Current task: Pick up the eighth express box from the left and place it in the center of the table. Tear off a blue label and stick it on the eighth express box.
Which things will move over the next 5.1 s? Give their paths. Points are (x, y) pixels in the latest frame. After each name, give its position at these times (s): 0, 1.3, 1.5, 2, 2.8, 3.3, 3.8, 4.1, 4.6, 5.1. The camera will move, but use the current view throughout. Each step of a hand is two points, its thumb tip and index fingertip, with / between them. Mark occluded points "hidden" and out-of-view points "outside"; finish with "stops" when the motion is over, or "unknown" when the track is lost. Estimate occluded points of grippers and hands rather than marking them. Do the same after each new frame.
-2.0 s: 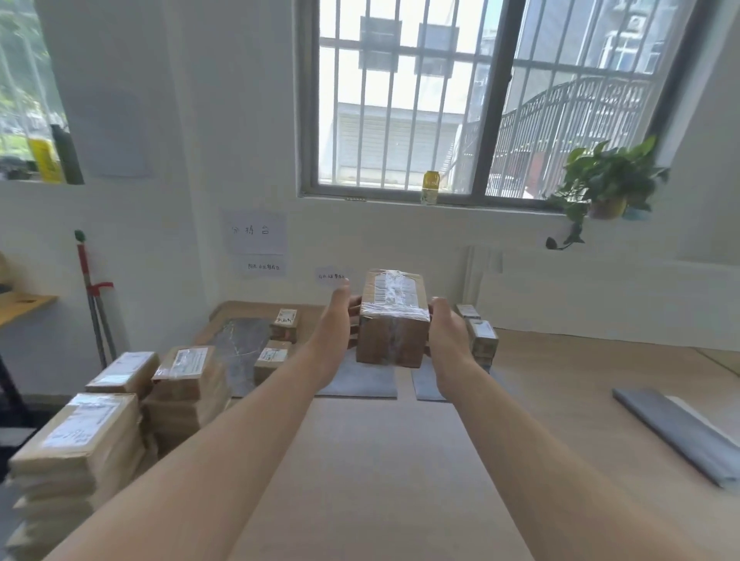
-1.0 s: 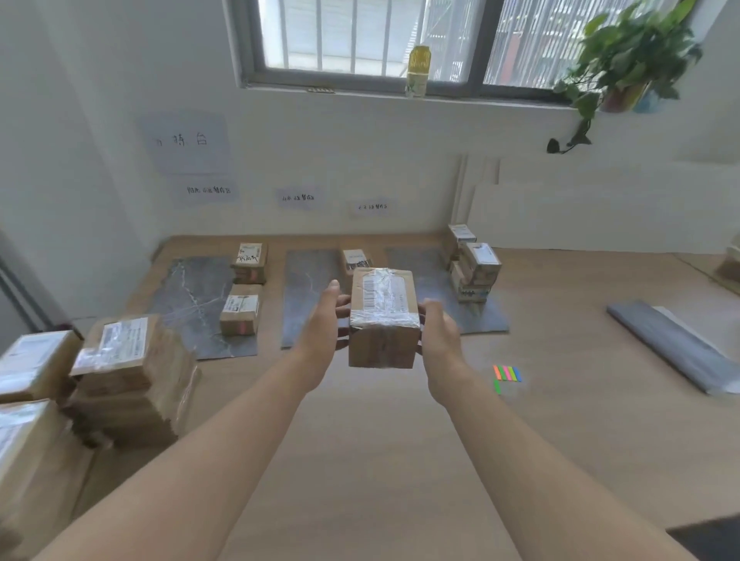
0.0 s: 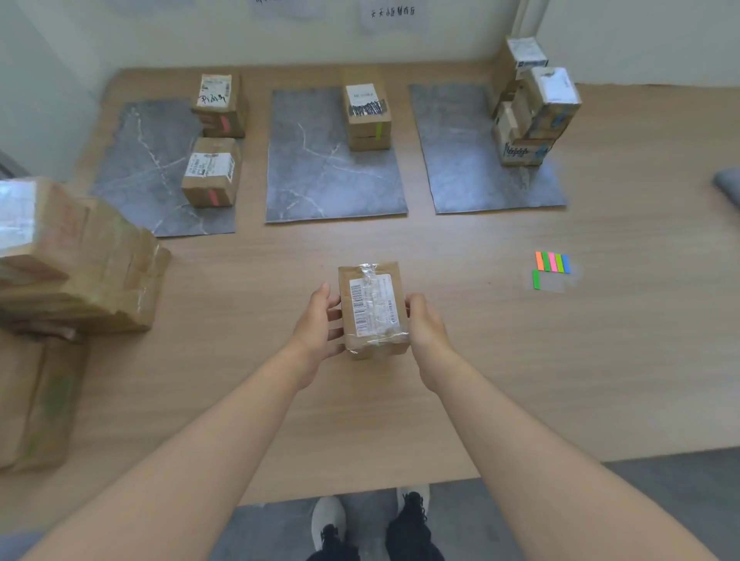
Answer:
left hand: (325, 286)/(348, 298) (324, 248)/(346, 259) (348, 249)/(370, 261) (486, 274)/(485, 285) (553, 257)/(550, 271) (546, 245)/(550, 261) (569, 240)/(580, 244) (563, 277)/(556, 274) (565, 284)/(559, 274) (568, 286)/(562, 272)
right hand: (413, 302)/(403, 315) (460, 280)/(441, 276) (485, 288)/(460, 285) (588, 310)/(554, 317) (621, 287)/(605, 291) (596, 272)/(585, 266) (590, 265)/(583, 258) (568, 273)/(565, 261) (563, 269)/(563, 264) (570, 259)/(569, 262)

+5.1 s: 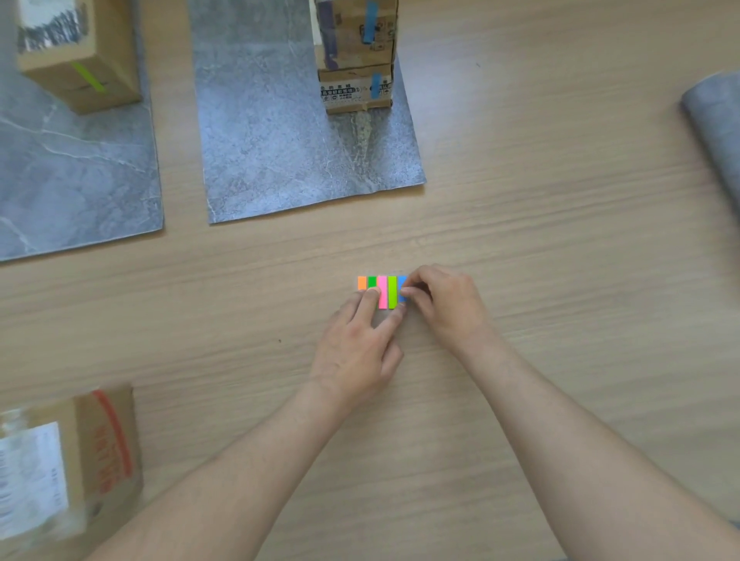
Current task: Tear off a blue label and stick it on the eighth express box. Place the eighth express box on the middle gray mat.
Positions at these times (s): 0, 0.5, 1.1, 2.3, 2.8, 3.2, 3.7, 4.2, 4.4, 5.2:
small cardboard box with shiny tape over its label: (55, 474) (55, 474) (55, 474) (55, 474) (55, 474) (55, 474) (55, 474) (55, 474) (55, 474) outside
blue sticky label: (402, 287) (440, 256) (370, 312) outside (55, 560) (63, 539) (71, 529) (80, 521) (79, 522) (336, 167)
left hand: (388, 342)/(394, 309) (395, 339)/(397, 307) (357, 319)/(355, 319) outside outside (54, 553)/(64, 552) (47, 551)/(66, 557) outside outside outside
right hand: (405, 289)/(407, 290) (447, 269)/(451, 272) (368, 344)/(379, 337) outside outside/(40, 533) (89, 546)/(52, 522) (62, 535)/(57, 524) (111, 521)/(71, 533) (116, 521)/(73, 528) outside

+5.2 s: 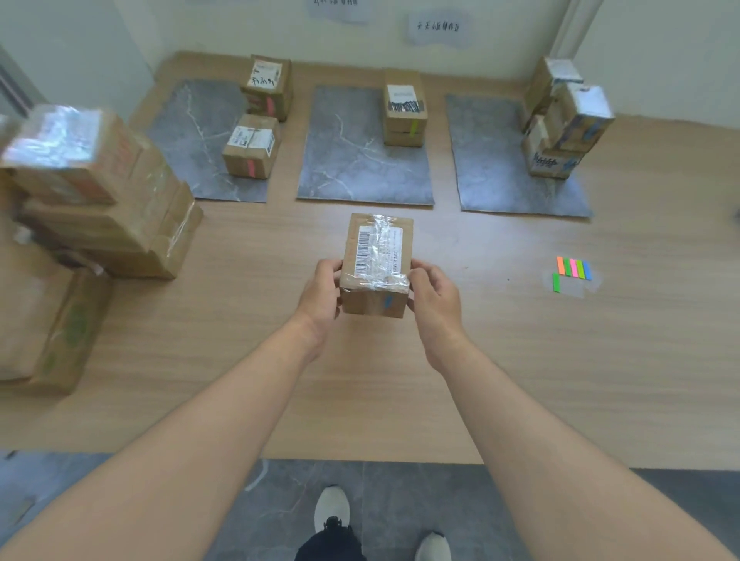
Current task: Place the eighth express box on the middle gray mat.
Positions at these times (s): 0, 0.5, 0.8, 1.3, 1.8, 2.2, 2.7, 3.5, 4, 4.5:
small cardboard box with shiny tape over its label: (377, 264) (423, 186) (490, 175) (527, 159) (496, 136) (488, 118) (495, 109) stops
left hand: (335, 264)/(360, 272) (386, 166)/(413, 176) (480, 148)/(503, 158) (541, 137)/(558, 141) (502, 112)/(520, 114) (488, 102)/(504, 103) (493, 90)/(505, 94) (533, 32)/(531, 44) outside unknown
right hand: (411, 274)/(403, 261) (466, 190)/(458, 174) (547, 171)/(540, 157) (591, 148)/(584, 136) (545, 122)/(538, 118) (524, 100)/(514, 103) (522, 98)/(530, 103) (582, 34)/(566, 39) outside outside

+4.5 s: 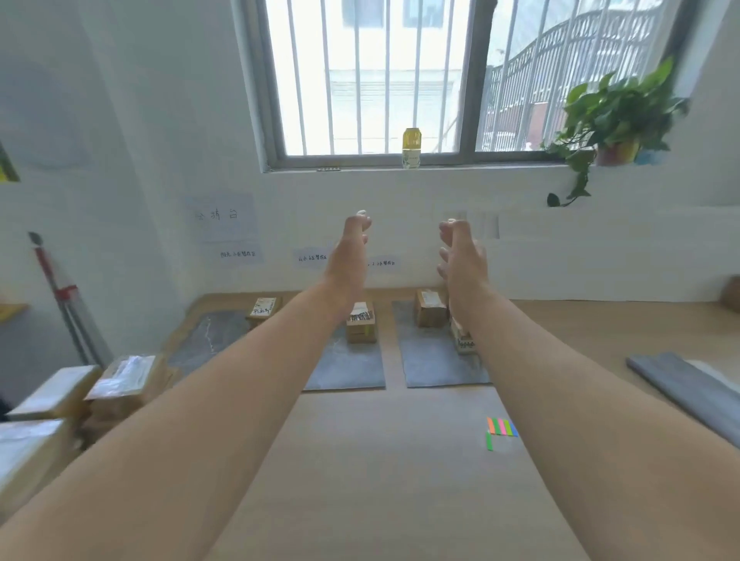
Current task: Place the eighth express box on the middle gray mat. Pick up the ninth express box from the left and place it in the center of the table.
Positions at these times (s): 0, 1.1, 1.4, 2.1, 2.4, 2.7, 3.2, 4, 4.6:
cardboard box marked 100291: (25, 457) (25, 457) (25, 457) (25, 457) (25, 457) (25, 457) outside outside (135, 381)
left hand: (365, 215)/(379, 219) (107, 254)/(161, 253) outside/(48, 350) outside outside outside outside outside (26, 376)/(68, 393)
right hand: (446, 227)/(437, 244) (273, 246)/(253, 242) (184, 317)/(158, 315) outside outside outside outside outside (154, 371)/(131, 368)

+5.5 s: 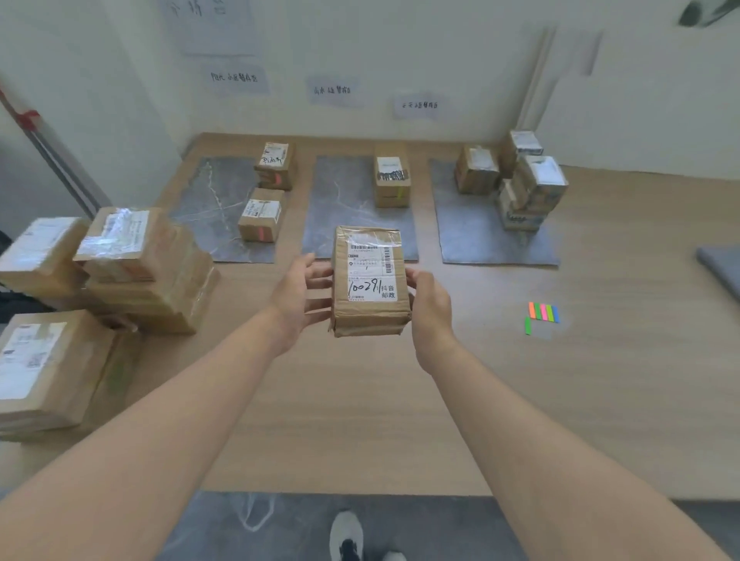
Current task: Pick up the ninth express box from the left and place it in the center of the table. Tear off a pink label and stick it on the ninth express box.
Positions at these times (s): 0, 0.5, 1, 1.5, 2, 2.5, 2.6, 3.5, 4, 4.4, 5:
cardboard box marked 100291: (370, 281) (398, 316) (404, 331) stops
pink sticky label: (543, 312) (543, 312) (543, 312) (543, 312) (543, 312) (543, 312) (543, 312) (545, 312) (544, 313) (545, 311) (575, 282)
left hand: (313, 258)/(340, 277) (357, 299)/(375, 310) (370, 318)/(383, 326) (389, 280)/(394, 284) (492, 279)/(500, 294) (543, 288)/(549, 306) (543, 290)/(552, 306) (546, 333)/(533, 332) (546, 329)/(534, 332) (549, 330)/(540, 320) (546, 308)/(542, 306)
right hand: (416, 278)/(393, 273) (432, 314)/(414, 311) (441, 327)/(424, 326) (483, 314)/(464, 309) (576, 315)/(552, 307) (595, 319)/(583, 312) (588, 321)/(582, 314) (546, 317)/(543, 308) (547, 314)/(543, 309) (546, 312)/(539, 311) (574, 287)/(585, 285)

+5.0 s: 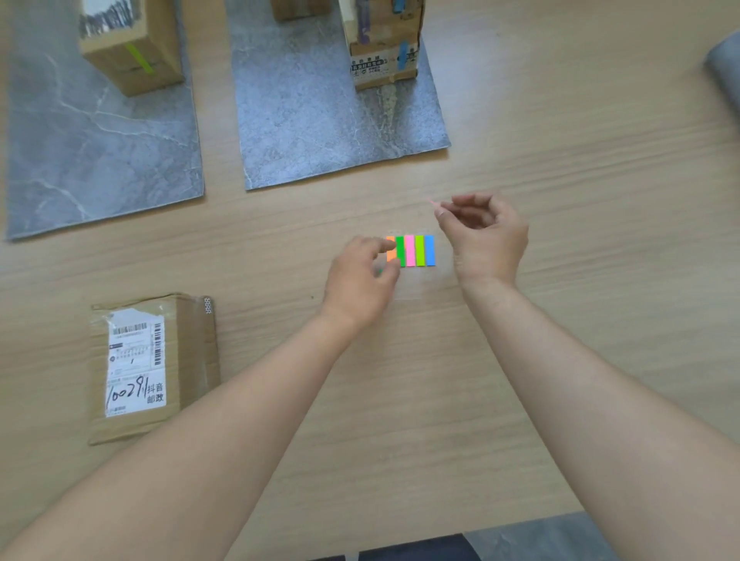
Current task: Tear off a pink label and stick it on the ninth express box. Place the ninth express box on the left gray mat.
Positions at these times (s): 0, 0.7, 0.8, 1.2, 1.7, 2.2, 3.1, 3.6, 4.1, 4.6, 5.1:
cardboard box marked 100291: (151, 364) (151, 364) (151, 364) (151, 364) (151, 364) (151, 364) (151, 364) (129, 384) outside hidden outside
pink sticky label: (437, 205) (334, 283) (308, 309) (153, 451) (127, 490) (140, 468) (149, 446) (134, 459) stops
left hand: (394, 260)/(395, 251) (342, 279)/(333, 280) (318, 297)/(312, 304) (159, 421)/(156, 432) (127, 472)/(133, 475) (146, 452)/(152, 472) (100, 452)/(101, 436) (15, 444)/(59, 432) outside unknown
right hand: (439, 211)/(457, 206) (355, 299)/(365, 299) (327, 322)/(338, 323) (223, 414)/(209, 394) (190, 450)/(157, 421) (164, 446)/(168, 441) (180, 420)/(165, 429) (123, 434)/(129, 420) outside unknown

